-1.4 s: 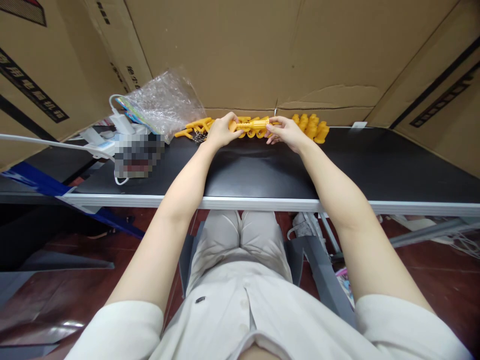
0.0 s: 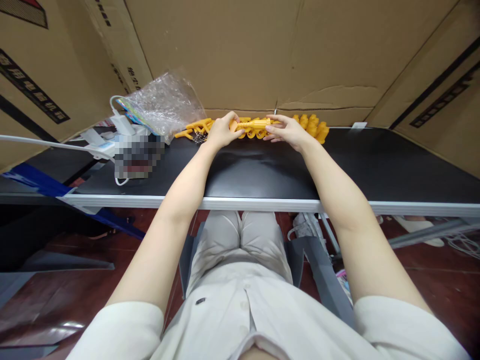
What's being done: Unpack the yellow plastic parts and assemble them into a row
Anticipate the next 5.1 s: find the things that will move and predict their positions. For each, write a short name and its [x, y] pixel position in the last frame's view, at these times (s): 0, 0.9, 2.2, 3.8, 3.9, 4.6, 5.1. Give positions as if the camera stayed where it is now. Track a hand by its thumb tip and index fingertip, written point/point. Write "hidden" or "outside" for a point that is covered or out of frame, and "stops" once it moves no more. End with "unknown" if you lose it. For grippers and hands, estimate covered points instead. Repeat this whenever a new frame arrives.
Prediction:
yellow T-handle tool with socket: [254, 124] [254, 124] [264, 106] hidden hidden hidden hidden
yellow plastic socket: hidden hidden hidden hidden [303, 138] [266, 143] [266, 138]
left hand: [242, 132]/[239, 124] [240, 132]/[237, 125] [238, 124]/[232, 104] [217, 142]/[220, 130] [218, 143]/[221, 132] [220, 131]/[220, 129] [215, 116]/[221, 107]
right hand: [260, 126]/[263, 117] [276, 102]/[266, 115] [266, 102]/[270, 103] unknown

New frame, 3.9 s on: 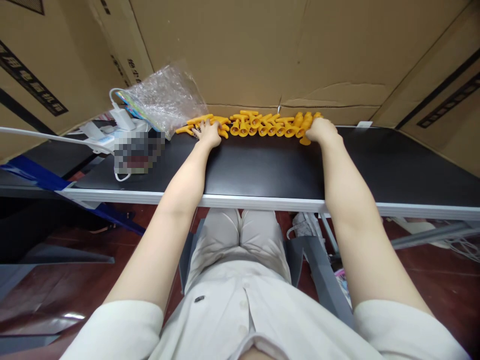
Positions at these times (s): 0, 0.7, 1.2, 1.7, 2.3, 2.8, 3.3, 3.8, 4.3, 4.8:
yellow T-handle with metal claw: hidden hidden [215, 100] [221, 104] [235, 127] [237, 127] [243, 126] [241, 124] stops
yellow plastic socket: [306, 137] [269, 141] [268, 136] [267, 134] [267, 128] [269, 126] [265, 126] [263, 124] stops
left hand: [219, 140]/[223, 129] [221, 128]/[222, 126] [217, 111]/[223, 103] [226, 111]/[230, 106] [233, 131]/[234, 128] [235, 131]/[235, 130] [238, 129]/[242, 123] [234, 128]/[238, 122] [235, 127]/[240, 120] [240, 128]/[240, 119]
right hand: [307, 136]/[310, 129] [264, 146]/[270, 138] [268, 144]/[267, 135] [265, 142]/[264, 134] [265, 136]/[265, 129] [266, 132]/[265, 123] [261, 133]/[255, 120] [255, 131]/[260, 119] [264, 113]/[262, 127] [267, 105]/[265, 127]

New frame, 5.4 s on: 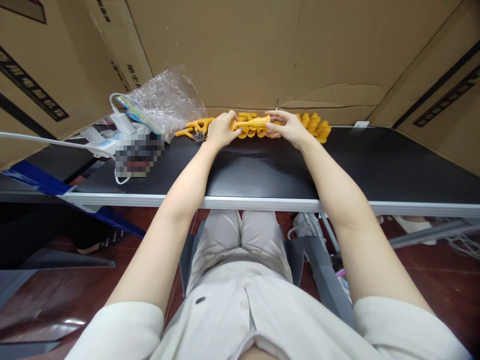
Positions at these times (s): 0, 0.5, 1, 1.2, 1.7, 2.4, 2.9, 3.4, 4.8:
left hand: [237, 130]/[238, 121] [238, 131]/[239, 122] [238, 130]/[239, 122] [238, 130]/[240, 121] [240, 129]/[241, 121] [238, 129]/[240, 121] [237, 130]/[240, 120] [244, 140]/[240, 107] [236, 145]/[235, 129]
right hand: [261, 125]/[263, 113] [263, 112]/[265, 124] [264, 111]/[266, 129] [264, 113]/[263, 125] [268, 103]/[264, 127] [262, 111]/[263, 120] [259, 116]/[262, 121] [263, 106]/[269, 110] unknown

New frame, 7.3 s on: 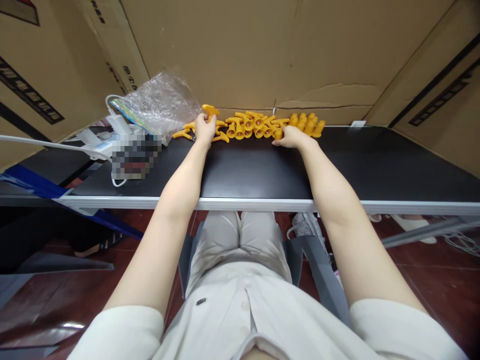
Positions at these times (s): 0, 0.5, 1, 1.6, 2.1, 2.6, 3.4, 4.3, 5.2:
yellow T-handle with metal claw: [209, 112] [215, 111] [223, 119] [228, 118] [238, 119] [240, 127] [238, 126] stops
yellow plastic socket: [279, 134] [276, 134] [270, 134] [263, 126] [262, 123] [262, 126] [260, 125] stops
left hand: [213, 115]/[213, 117] [221, 109]/[221, 114] [221, 111]/[218, 106] [223, 114]/[225, 108] [238, 119]/[237, 106] [234, 135]/[238, 127] [231, 134]/[235, 127] [231, 130]/[236, 124] [236, 128]/[236, 120]
right hand: [273, 145]/[278, 137] [272, 145]/[276, 136] [270, 141]/[269, 133] [261, 133]/[258, 125] [258, 129]/[257, 121] [255, 134]/[254, 123] [255, 111]/[258, 133] [260, 111]/[259, 130] [261, 103]/[263, 123]

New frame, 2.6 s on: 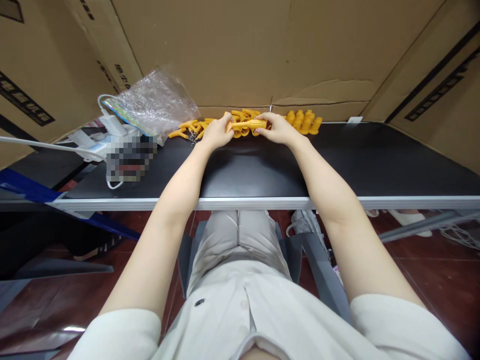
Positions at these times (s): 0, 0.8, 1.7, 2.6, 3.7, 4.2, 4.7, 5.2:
yellow T-handle with metal claw: [236, 125] [234, 124] [234, 122] [236, 120] [237, 122] [271, 94] [263, 109] hidden
yellow plastic socket: [258, 124] [256, 123] [256, 120] [257, 119] [259, 120] [292, 99] [271, 117] hidden
left hand: [231, 134]/[234, 126] [227, 133]/[231, 125] [227, 128]/[232, 122] [232, 126]/[232, 118] [234, 129]/[236, 119] [230, 134]/[233, 130] [233, 134]/[235, 138] [233, 135]/[235, 138]
right hand: [251, 132]/[250, 121] [251, 108]/[254, 131] [256, 108]/[255, 128] [256, 100]/[259, 121] [258, 105]/[260, 119] [289, 91]/[286, 94] [261, 120]/[265, 109] [279, 113]/[280, 101]

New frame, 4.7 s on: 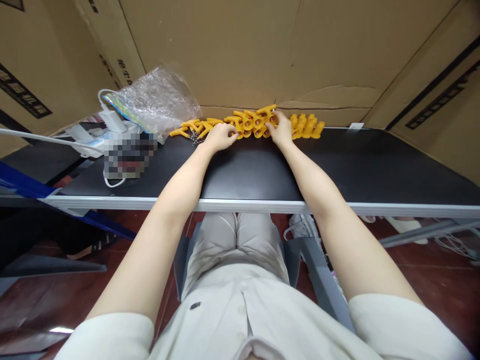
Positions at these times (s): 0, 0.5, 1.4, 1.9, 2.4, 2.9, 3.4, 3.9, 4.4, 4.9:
yellow T-handle with metal claw: hidden hidden hidden hidden hidden [211, 107] [226, 114] [238, 125] [239, 129] [236, 125]
yellow plastic socket: hidden hidden [308, 123] [279, 138] [278, 140] [277, 135] [259, 134] [259, 132] [259, 130] [258, 126]
left hand: [235, 136]/[237, 139] [235, 136]/[237, 140] [233, 134]/[235, 136] [207, 130]/[210, 120] [215, 142]/[219, 138] [214, 116]/[213, 113] [228, 114]/[230, 111] [241, 127]/[243, 121] [236, 135]/[241, 124] [231, 132]/[235, 124]
right hand: [264, 122]/[268, 112] [282, 116]/[283, 104] [310, 118]/[310, 113] [277, 147]/[280, 145] [275, 149]/[277, 147] [272, 146]/[278, 133] [258, 141]/[256, 135] [259, 137]/[256, 132] [257, 137]/[252, 126] [252, 134]/[257, 126]

